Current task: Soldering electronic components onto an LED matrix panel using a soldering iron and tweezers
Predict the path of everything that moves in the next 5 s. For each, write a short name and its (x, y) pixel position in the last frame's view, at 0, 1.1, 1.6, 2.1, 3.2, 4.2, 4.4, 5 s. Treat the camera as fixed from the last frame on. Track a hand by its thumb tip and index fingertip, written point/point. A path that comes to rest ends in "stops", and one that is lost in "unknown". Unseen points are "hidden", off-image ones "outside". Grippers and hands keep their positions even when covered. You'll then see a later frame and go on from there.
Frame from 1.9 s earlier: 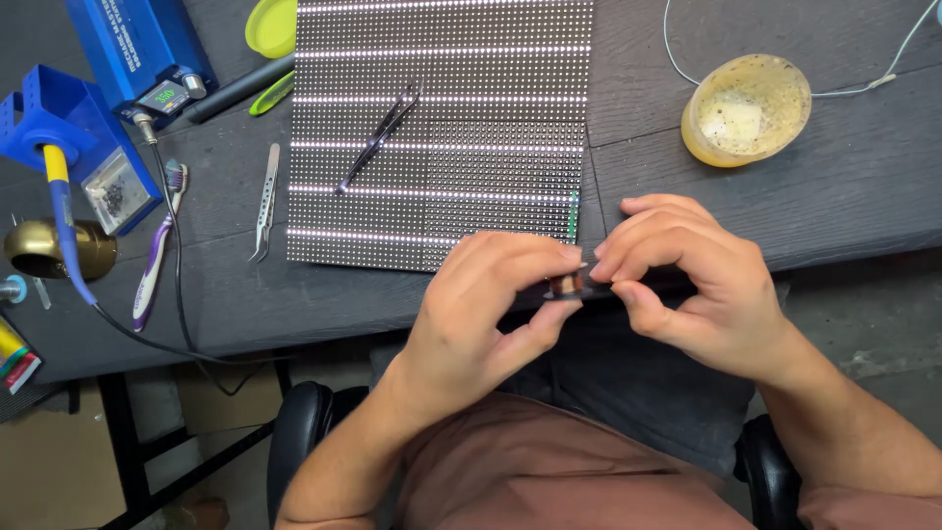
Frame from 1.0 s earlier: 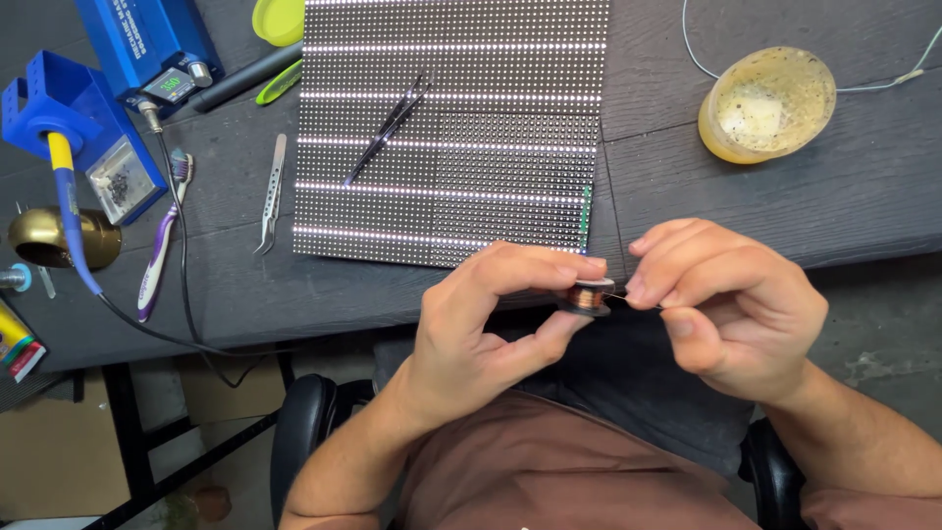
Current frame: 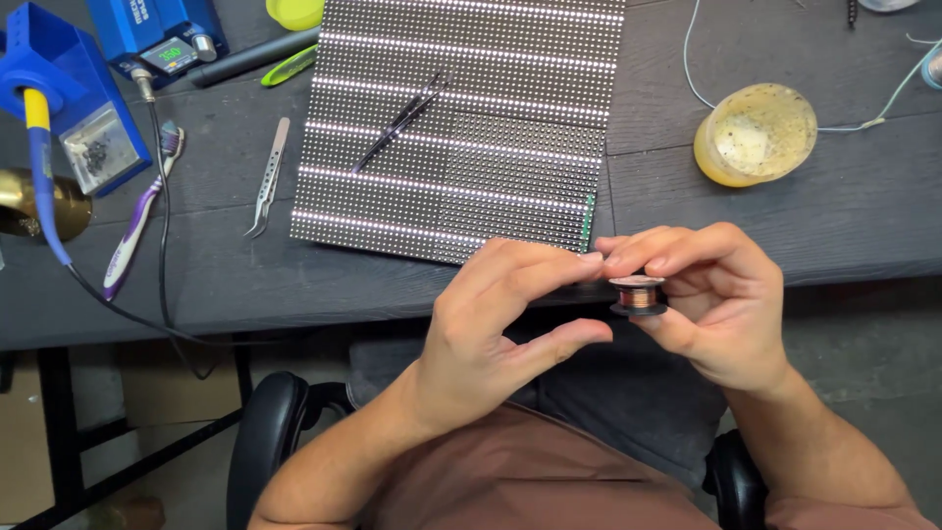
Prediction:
small copper wire spool: (637, 296) (663, 232) (665, 219) (668, 217) (671, 217) (674, 217) (675, 214) (677, 209)
black curved tweezers: (399, 124) (531, 253) (555, 241) (574, 230) (572, 224) (541, 208) (536, 198) (548, 259)
left hand: (607, 335)/(589, 266) (592, 249)/(595, 212) (596, 218)/(590, 202) (621, 203)/(611, 182) (613, 202)/(602, 182) (584, 183)/(570, 174) (575, 170)/(554, 160) (591, 252)/(579, 234)
right hand: (639, 311)/(663, 275) (662, 247)/(679, 216) (659, 237)/(690, 195) (654, 232)/(678, 197) (664, 231)/(690, 199) (656, 230)/(685, 191) (660, 229)/(696, 196) (655, 233)/(706, 212)

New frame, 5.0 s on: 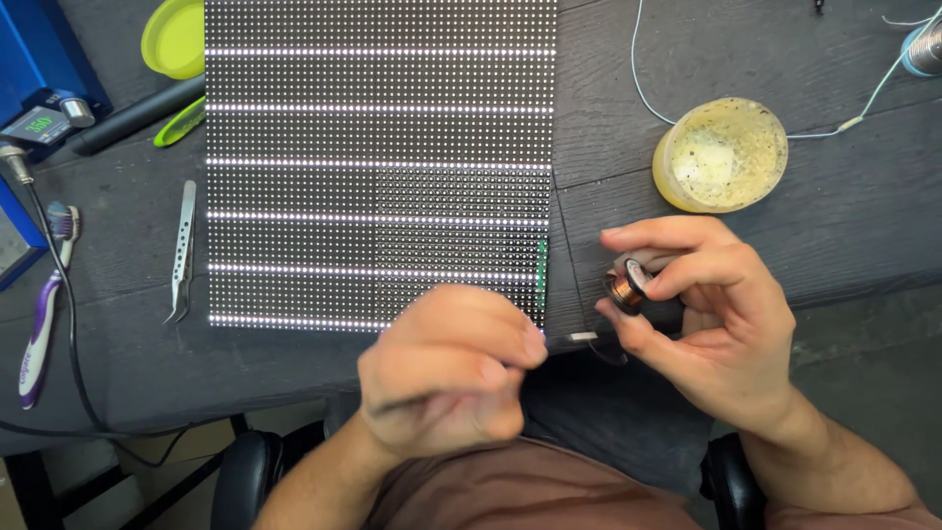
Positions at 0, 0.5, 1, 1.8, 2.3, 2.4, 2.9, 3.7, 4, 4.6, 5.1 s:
small copper wire spool: (627, 286) (636, 301) (633, 293) (613, 330) (611, 364) (613, 373) (627, 366) (611, 364) (605, 368) (625, 367) (649, 372)
black curved tweezers: (478, 375) (524, 422) (507, 432) (518, 457) (516, 451) (514, 446) (516, 430) (506, 471) (518, 507) (465, 401) (519, 393)
left hand: (515, 397)/(498, 379) (545, 449)/(543, 427) (538, 454)/(522, 439) (548, 472)/(538, 464) (548, 460)/(534, 459) (540, 468)/(531, 455) (543, 437)/(527, 439) (538, 490)/(513, 483) outside/(536, 524) (477, 404)/(523, 385) (611, 425)/(596, 357)
right hand: (606, 311)/(660, 294) (589, 340)/(649, 301) (625, 312)/(639, 284) (573, 355)/(634, 334) (579, 404)/(602, 335) (576, 412)/(605, 344) (572, 397)/(647, 356) (566, 388)/(591, 332) (554, 383)/(584, 337) (572, 409)/(601, 327) (609, 429)/(678, 348)

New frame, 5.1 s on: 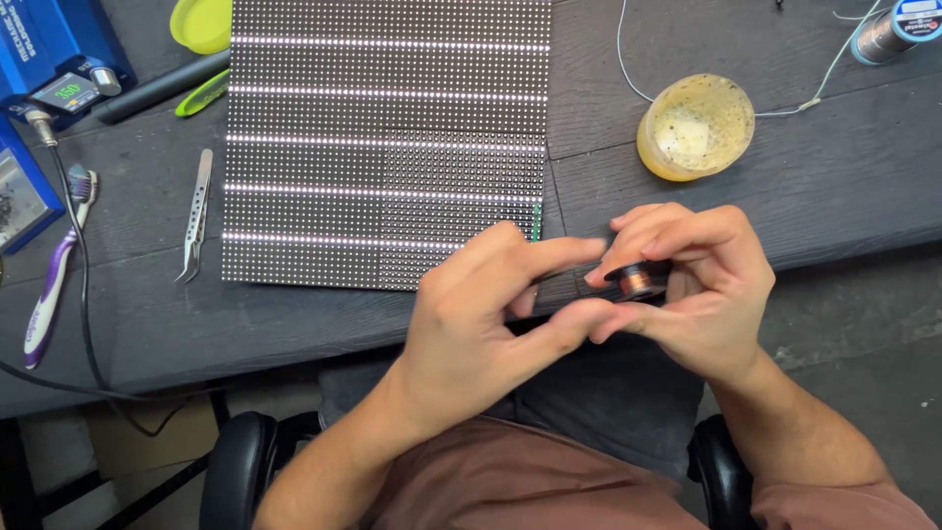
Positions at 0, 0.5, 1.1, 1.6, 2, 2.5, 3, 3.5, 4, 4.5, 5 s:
small copper wire spool: (637, 280) (633, 286) (616, 293) (621, 279) (655, 278) (660, 281) (662, 279) (637, 269) (618, 278) (583, 282) (533, 325)
black curved tweezers: (523, 289) (532, 259) (536, 289) (511, 277) (557, 288) (585, 313) (587, 343) (535, 334) (596, 299) (517, 368) (474, 422)
left hand: (604, 313)/(591, 250) (572, 257)/(576, 252) (584, 289)/(589, 284) (564, 273)/(559, 263) (598, 282)/(592, 276) (622, 294)/(625, 286) (598, 312)/(634, 291) (583, 321)/(581, 288) (626, 287)/(639, 255) (568, 342)/(575, 335) (495, 375)/(534, 378)
right hand: (602, 336)/(663, 255) (588, 334)/(643, 263) (575, 329)/(625, 270) (603, 286)/(628, 257) (648, 290)/(673, 243) (669, 304)/(686, 254) (669, 299)/(670, 252) (622, 280)/(681, 207) (593, 281)/(645, 223) (579, 298)/(604, 285) (514, 325)/(526, 309)

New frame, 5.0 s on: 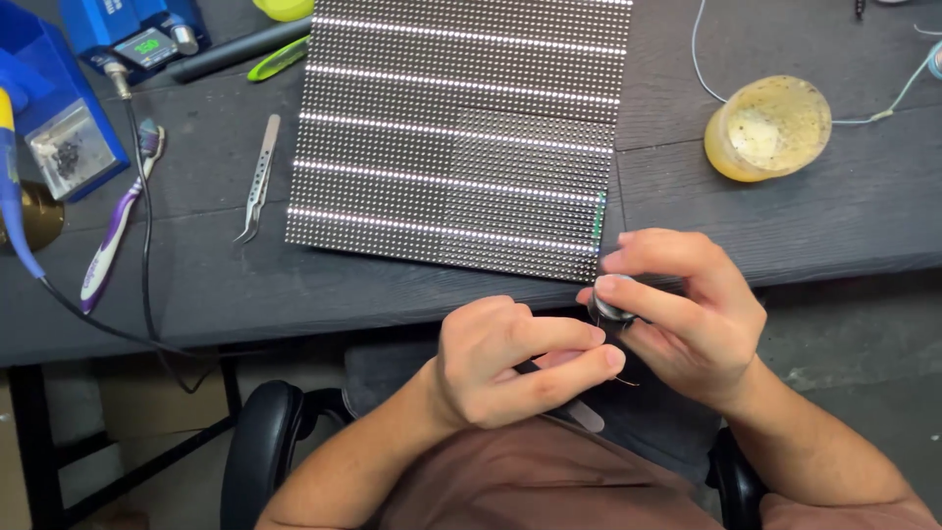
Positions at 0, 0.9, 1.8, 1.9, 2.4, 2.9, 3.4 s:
small copper wire spool: (611, 302) (573, 301) (567, 291) (568, 286) (562, 274) (558, 270) (553, 265)
black curved tweezers: (552, 390) (517, 395) (527, 387) (528, 385) (526, 378) (511, 399) (425, 314)
left hand: (576, 346)/(617, 351) (538, 352)/(565, 350) (533, 345)/(563, 339) (531, 343)/(564, 338) (523, 343)/(553, 322) (502, 357)/(536, 345) (410, 312)/(411, 300)
right hand: (589, 302)/(608, 285) (564, 324)/(559, 311) (560, 327)/(569, 307) (559, 314)/(571, 305) (556, 322)/(560, 300) (553, 300)/(547, 286) (545, 281)/(529, 278)

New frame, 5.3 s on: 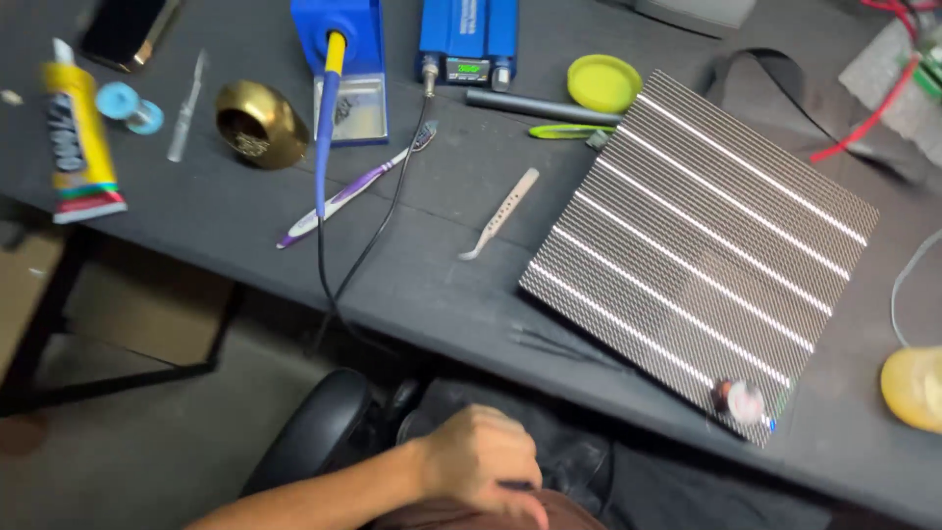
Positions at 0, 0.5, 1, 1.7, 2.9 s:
blue and yellow soldering iron: (331, 75) (331, 75) (331, 75) (108, 251) (673, 376)
left hand: (541, 514)/(536, 488) (553, 441)/(526, 455) (392, 321)/(405, 256) (202, 259)/(196, 209) (799, 483)/(826, 457)

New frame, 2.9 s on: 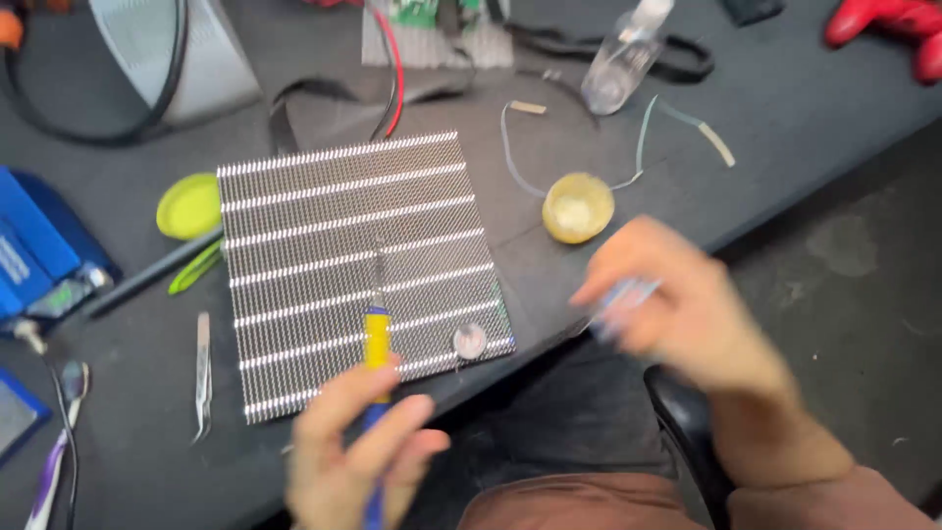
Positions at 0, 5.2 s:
blue solder wire spool: (623, 306) (581, 273)
black smartphone: (752, 9) outside
right hand: (613, 314)/(587, 291) outside

